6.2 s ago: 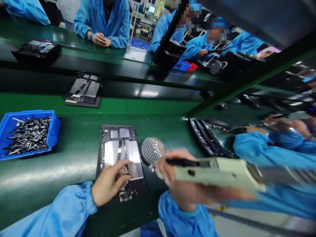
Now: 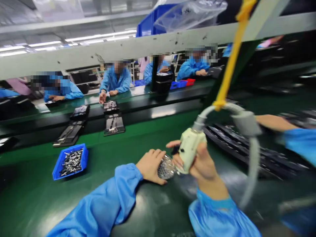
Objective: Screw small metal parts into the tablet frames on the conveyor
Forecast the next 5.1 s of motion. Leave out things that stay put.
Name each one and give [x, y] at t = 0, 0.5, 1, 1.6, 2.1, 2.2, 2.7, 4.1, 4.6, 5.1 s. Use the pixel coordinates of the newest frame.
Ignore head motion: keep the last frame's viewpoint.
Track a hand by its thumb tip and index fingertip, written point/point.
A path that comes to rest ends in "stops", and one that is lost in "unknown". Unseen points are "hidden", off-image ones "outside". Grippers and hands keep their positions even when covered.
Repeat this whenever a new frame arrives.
round perforated metal screw tray: [166, 168] [128, 178] [117, 180] [118, 184] [120, 186] [120, 186] [119, 186] [119, 184] [123, 204] [119, 179]
left hand: [165, 186]/[168, 157] [114, 173]/[117, 157] [108, 159]/[115, 158] [111, 161]/[120, 160] [111, 160]/[120, 161] [111, 160]/[120, 161] [111, 159]/[120, 161] [109, 158]/[120, 160] [101, 154]/[113, 156] [110, 163]/[119, 158]

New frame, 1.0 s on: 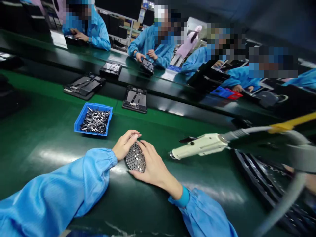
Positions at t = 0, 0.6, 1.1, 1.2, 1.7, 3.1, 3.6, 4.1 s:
round perforated metal screw tray: [135, 158] [137, 163] [137, 165] [138, 164] [137, 164] [138, 163] [135, 181] [138, 158]
left hand: [137, 135]/[139, 135] [140, 138]/[144, 140] [140, 137]/[144, 141] [140, 137]/[144, 141] [140, 137]/[145, 141] [140, 135]/[144, 141] [132, 126]/[137, 133] [140, 141]/[144, 138]
right hand: [129, 175]/[134, 146] [127, 184]/[128, 159] [136, 154]/[130, 157] [141, 155]/[134, 156] [133, 189]/[131, 157] [137, 191]/[135, 162] [130, 186]/[127, 158] [131, 177]/[137, 144]

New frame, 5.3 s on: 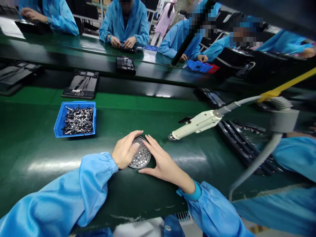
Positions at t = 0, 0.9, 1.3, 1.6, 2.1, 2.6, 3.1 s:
left hand: [137, 143]/[143, 132] [136, 141]/[141, 133] [136, 141]/[141, 133] [137, 141]/[141, 133] [135, 141]/[141, 133] [136, 141]/[141, 134] [132, 134]/[138, 131]
right hand: [139, 171]/[143, 139] [140, 174]/[143, 151] [132, 170]/[136, 146] [137, 169]/[139, 148] [133, 190]/[138, 161] [155, 172]/[150, 157] [150, 145]/[146, 147]

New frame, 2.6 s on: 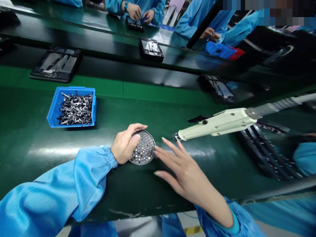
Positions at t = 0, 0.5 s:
left hand: [138, 136]/[145, 127] [134, 128]/[140, 124]
right hand: [156, 169]/[152, 153] [154, 140]/[149, 141]

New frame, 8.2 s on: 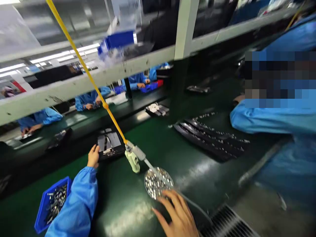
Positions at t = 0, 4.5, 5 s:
black tablet frame with silver panels: [110, 144] [120, 198] [120, 198]
cream electric screwdriver: [132, 159] [134, 202] [133, 210]
right hand: [153, 209]/[151, 192] [114, 217]/[113, 215] [109, 230]/[116, 227]

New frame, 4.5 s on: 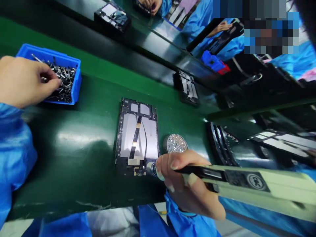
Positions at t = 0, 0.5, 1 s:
cream electric screwdriver: [237, 183] [210, 188] hidden
right hand: [193, 179]/[177, 169] [168, 184]/[161, 177] unknown

